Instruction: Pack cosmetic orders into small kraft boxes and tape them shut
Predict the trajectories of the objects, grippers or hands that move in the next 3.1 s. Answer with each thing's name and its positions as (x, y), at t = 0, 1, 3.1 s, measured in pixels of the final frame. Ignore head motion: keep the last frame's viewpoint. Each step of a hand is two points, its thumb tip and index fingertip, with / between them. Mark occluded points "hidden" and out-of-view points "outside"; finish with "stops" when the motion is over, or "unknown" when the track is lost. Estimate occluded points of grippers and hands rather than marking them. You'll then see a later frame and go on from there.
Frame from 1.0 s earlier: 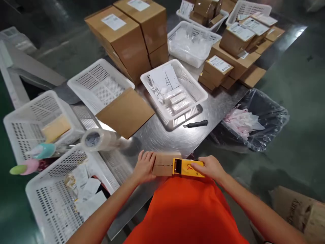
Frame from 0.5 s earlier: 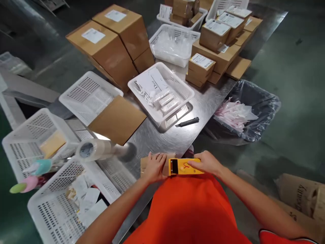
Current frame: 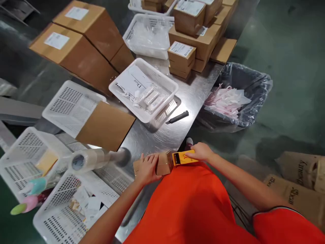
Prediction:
small kraft box: (152, 165) (158, 165) (186, 101)
yellow tape dispenser: (185, 158) (191, 129) (195, 80)
left hand: (161, 174)/(160, 155) (152, 172)/(139, 153) (100, 128)/(89, 127)
right hand: (187, 153)/(194, 155) (194, 139)/(195, 139) (182, 109)/(183, 99)

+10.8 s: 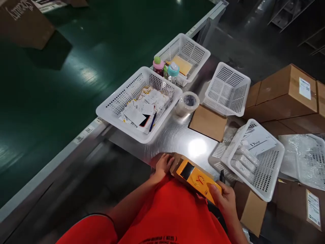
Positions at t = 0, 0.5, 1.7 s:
yellow tape dispenser: (198, 180) (199, 180) (198, 187)
left hand: (173, 158)/(173, 160) (176, 181)/(175, 158) (176, 180)/(187, 162)
right hand: (211, 183)/(218, 197) (212, 184)/(218, 197) (210, 191)/(210, 197)

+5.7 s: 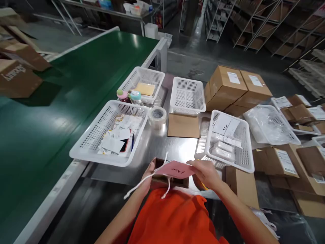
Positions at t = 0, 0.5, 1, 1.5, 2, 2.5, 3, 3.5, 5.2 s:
small folding kraft box: (165, 176) (161, 175) (160, 169) (169, 175) (170, 175) (171, 175) (172, 174) (172, 175) (172, 177)
white Dior paper gift bag: (175, 169) (176, 171) (179, 188) (172, 168) (163, 170) (164, 166) (170, 169) (174, 170) (175, 175)
right hand: (190, 165)/(184, 165) (194, 174)/(188, 173) (195, 193)/(191, 191) (187, 170)/(180, 170) (171, 169)/(171, 169) (171, 167)/(170, 168) (170, 176)/(169, 172) (155, 186)/(163, 172) unknown

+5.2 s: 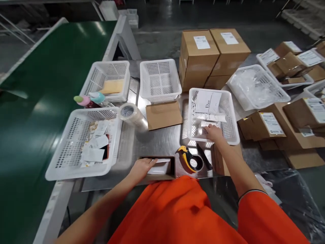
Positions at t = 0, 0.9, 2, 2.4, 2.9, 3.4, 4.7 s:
left hand: (147, 165)/(157, 160) (151, 163)/(151, 165) (152, 163)/(154, 164) (151, 163)/(154, 164) unknown

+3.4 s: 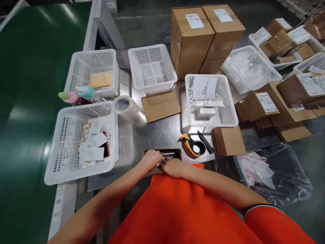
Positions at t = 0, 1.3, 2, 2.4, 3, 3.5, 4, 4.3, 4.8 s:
left hand: (159, 157)/(160, 158) (161, 162)/(166, 160) (143, 157)/(145, 148) (154, 157)/(152, 151) (155, 175)/(151, 162) (159, 174)/(159, 157) (156, 172)/(159, 158) stops
right hand: (164, 170)/(163, 170) (172, 158)/(175, 150) (170, 157)/(173, 149) (170, 157)/(175, 145) (174, 157)/(174, 158) (170, 158)/(173, 147) (165, 172)/(160, 157) (163, 173)/(159, 159) (192, 153)/(193, 153)

